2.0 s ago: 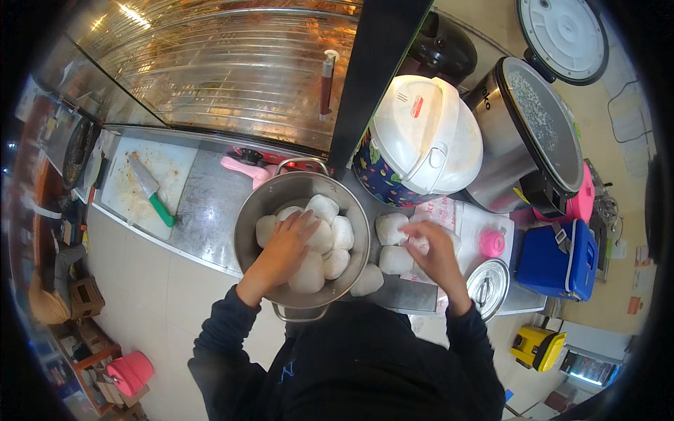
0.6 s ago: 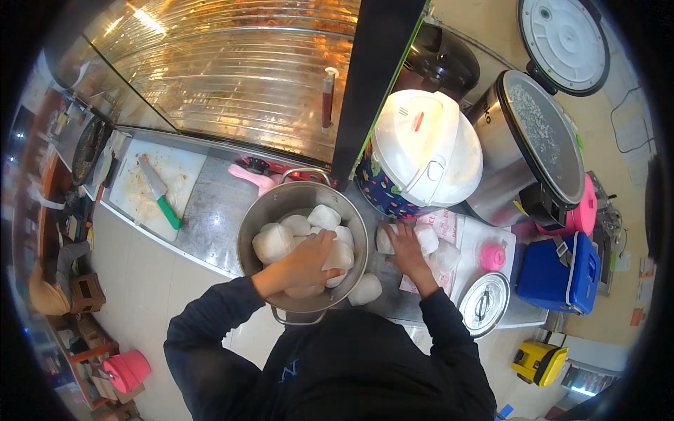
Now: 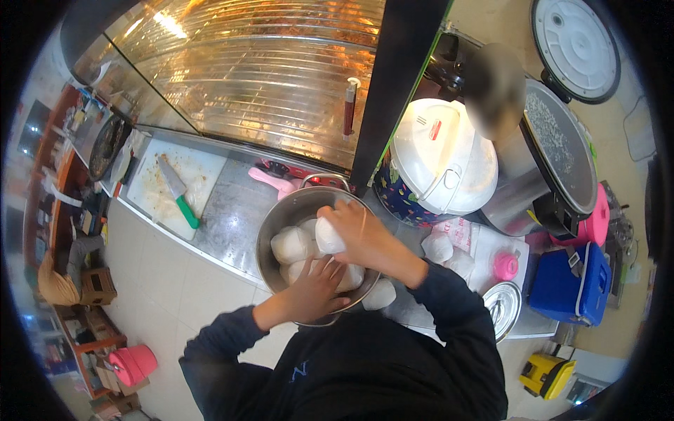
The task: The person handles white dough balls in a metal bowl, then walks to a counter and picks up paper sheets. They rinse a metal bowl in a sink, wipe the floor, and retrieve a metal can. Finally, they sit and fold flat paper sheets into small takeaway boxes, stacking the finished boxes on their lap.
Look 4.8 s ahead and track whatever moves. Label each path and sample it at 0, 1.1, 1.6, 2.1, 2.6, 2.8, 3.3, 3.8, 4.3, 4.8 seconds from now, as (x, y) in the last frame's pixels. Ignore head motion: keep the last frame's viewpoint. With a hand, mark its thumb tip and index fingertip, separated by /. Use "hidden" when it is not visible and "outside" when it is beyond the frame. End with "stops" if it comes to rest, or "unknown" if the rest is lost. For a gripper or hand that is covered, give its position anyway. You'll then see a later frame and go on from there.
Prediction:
white wrapped ball: (437, 247) (410, 264) (319, 281) (320, 275) (318, 279) (317, 281) stops
white wrapped ball: (380, 294) (380, 294) (380, 294) (396, 288) (348, 268) (356, 261) stops
white wrapped ball: hidden hidden hidden (442, 282) (442, 282) (442, 282) (415, 246) (318, 214) stops
white wrapped ball: (459, 263) (459, 263) (459, 263) (459, 263) (459, 263) (459, 263) (459, 263) (459, 263) (453, 258) (301, 246)
left hand: (348, 301)/(343, 264) (319, 254)/(326, 222) (316, 269)/(315, 243) (333, 290)/(332, 275) (323, 279)/(324, 246) (344, 283)/(349, 251) (309, 257)/(294, 218) (327, 258)/(322, 223) (313, 263)/(310, 228) (296, 274)/(272, 239)
right hand: (341, 255)/(326, 215) (399, 288)/(403, 247) (389, 307)/(376, 266) (395, 308)/(392, 271) (367, 283)/(358, 247) (445, 285)/(453, 254) (401, 272)/(407, 229) (368, 242)/(364, 205) (446, 268)/(456, 246) (313, 266)/(298, 236)

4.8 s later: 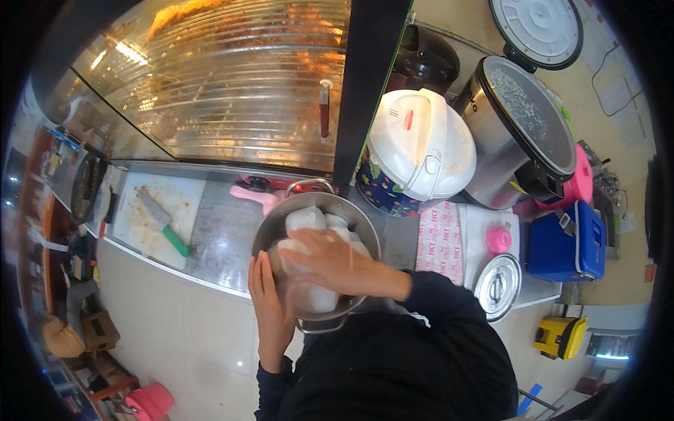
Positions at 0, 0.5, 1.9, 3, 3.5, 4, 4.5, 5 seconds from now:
round steel pot lid: (497, 286) (494, 287) (321, 251) (324, 254) (324, 254) hidden hidden hidden
left hand: (295, 284)/(265, 254) (285, 263)/(258, 228) (349, 260)/(321, 244) (318, 411)/(318, 410) (266, 391)/(264, 389) (228, 371)/(233, 371) (158, 348)/(160, 348) (142, 335)/(144, 336)
right hand: (311, 273)/(290, 246) (493, 297)/(500, 291) (505, 295)/(506, 290) (341, 344)/(337, 342) (324, 297)/(326, 295) (170, 285)/(171, 286) (165, 268)/(170, 267) (99, 254)/(101, 255)

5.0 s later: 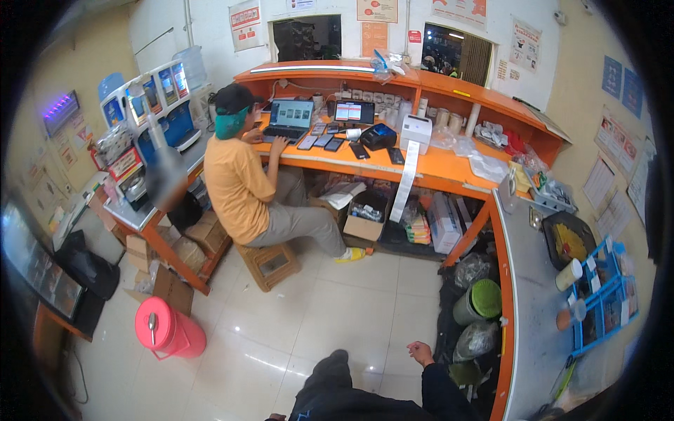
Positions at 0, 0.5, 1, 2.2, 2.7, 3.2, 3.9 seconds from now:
white paper napkin: hidden hidden hidden (367, 142) (356, 197) (355, 193) (349, 239)
white paper napkin: hidden hidden hidden hidden (392, 71) (392, 67) (343, 192)
left hand: (285, 413)/(284, 413) (316, 288)/(314, 288) (328, 295)/(324, 299) (367, 143)/(360, 147) (353, 190)/(346, 200) (351, 186)/(344, 199) (346, 229)/(338, 231)
right hand: (409, 350)/(407, 352) (447, 300)/(448, 303) (412, 116)/(411, 116) (380, 130)/(378, 129) (399, 76)/(398, 74) (399, 66)/(399, 61) (332, 173)/(335, 182)

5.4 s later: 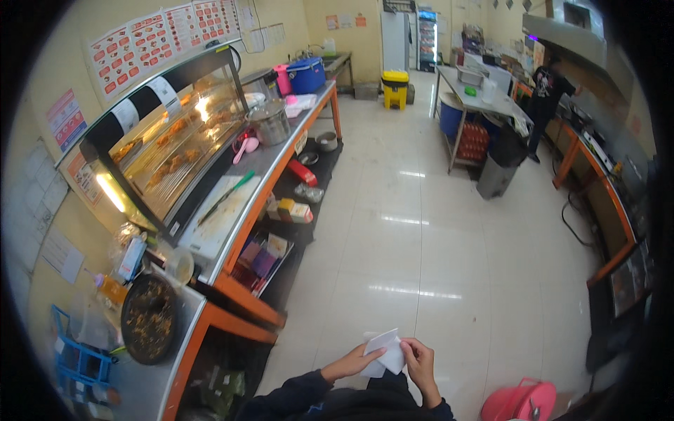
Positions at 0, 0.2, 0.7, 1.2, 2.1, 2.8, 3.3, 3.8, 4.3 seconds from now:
white paper napkin: (377, 355) (379, 296) (345, 201) (312, 120) (230, 98) (224, 105) (225, 95) (226, 66) (237, 53)
white paper napkin: (391, 350) (392, 288) (361, 187) (386, 125) (278, 65) (261, 80) (256, 72) (266, 45) (288, 38)
rice cooker inner pot with paddle: (256, 76) (256, 76) (256, 76) (256, 76) (256, 76) (247, 85) (246, 79) (259, 58) (278, 53)
left hand: (384, 350)/(388, 345) (385, 288)/(388, 292) (344, 196)/(343, 204) (304, 117)/(302, 117) (228, 97)/(222, 94) (226, 104)/(222, 105) (225, 93)/(223, 94) (225, 63)/(224, 65) (236, 49)/(236, 52)
right hand: (401, 345)/(398, 340) (403, 283)/(399, 280) (369, 183)/(368, 186) (392, 122)/(391, 127) (274, 61)/(276, 62) (260, 77)/(259, 75) (255, 71)/(255, 71) (265, 41)/(265, 40) (291, 36)/(292, 38)

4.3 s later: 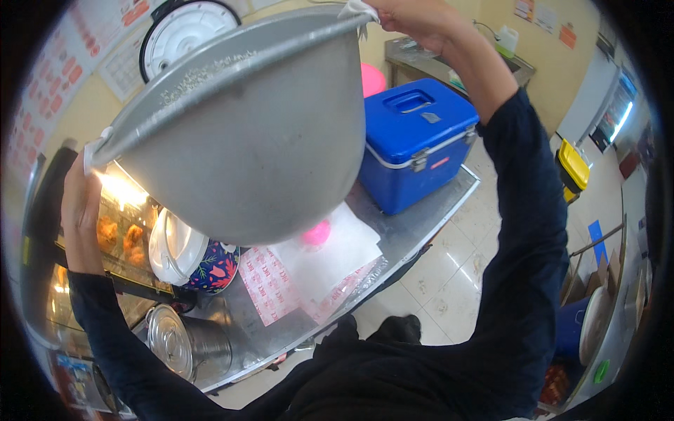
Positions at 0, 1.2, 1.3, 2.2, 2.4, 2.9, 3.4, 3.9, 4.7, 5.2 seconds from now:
white paper napkin: (95, 151) (544, 201) (543, 199) (508, 67) (484, 60) (458, 87) (491, 75) (537, 125) (543, 156) (547, 138)
white paper napkin: (359, 12) (608, 258) (606, 255) (560, 86) (530, 68) (488, 80) (501, 78) (537, 125) (543, 156) (547, 138)
rice cooker inner pot with paddle: (242, 126) (574, 223) (573, 222) (531, 73) (509, 63) (474, 80) stops
left hand: (87, 142)/(99, 134) (546, 205)/(540, 198) (544, 203)/(538, 196) (510, 71)/(504, 69) (486, 60)/(480, 58) (460, 87)/(454, 86) (495, 78)/(489, 76) (536, 125)/(533, 127) (544, 153)/(541, 157) (549, 135)/(546, 136)
right hand: (368, 10)/(381, 13) (610, 259)/(615, 258) (606, 257)/(612, 256) (561, 85)/(564, 86) (530, 67)/(533, 67) (487, 79)/(488, 78) (501, 78)/(500, 75) (539, 120)/(537, 120) (477, 43)/(472, 41) (539, 117)/(542, 120)

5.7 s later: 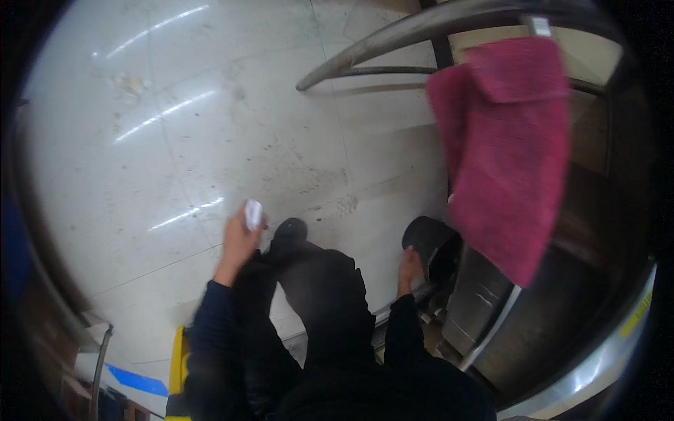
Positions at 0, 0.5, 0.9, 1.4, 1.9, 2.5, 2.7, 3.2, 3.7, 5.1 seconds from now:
white paper napkin: (253, 215) (217, 158) (215, 155) (209, 157) (211, 153) (265, 163) (321, 199) (291, 208) (277, 334) hidden
white paper napkin: (253, 215) (217, 158) (215, 155) (209, 157) (211, 153) (265, 163) (321, 199) (291, 208) (277, 334) hidden
left hand: (265, 218)/(255, 209) (235, 160)/(229, 160) (227, 159)/(221, 159) (223, 161)/(217, 150) (220, 159)/(214, 154) (282, 169)/(267, 152) (334, 219)/(321, 186) (267, 187)/(309, 205) (244, 300)/(283, 302) unknown
right hand: (407, 246)/(406, 251) (490, 253)/(496, 258) (496, 250)/(499, 254) (501, 252)/(505, 255) (499, 251)/(503, 254) (473, 241)/(479, 243) (423, 224)/(430, 220) (287, 213)/(287, 201) (264, 313)/(264, 314) unknown

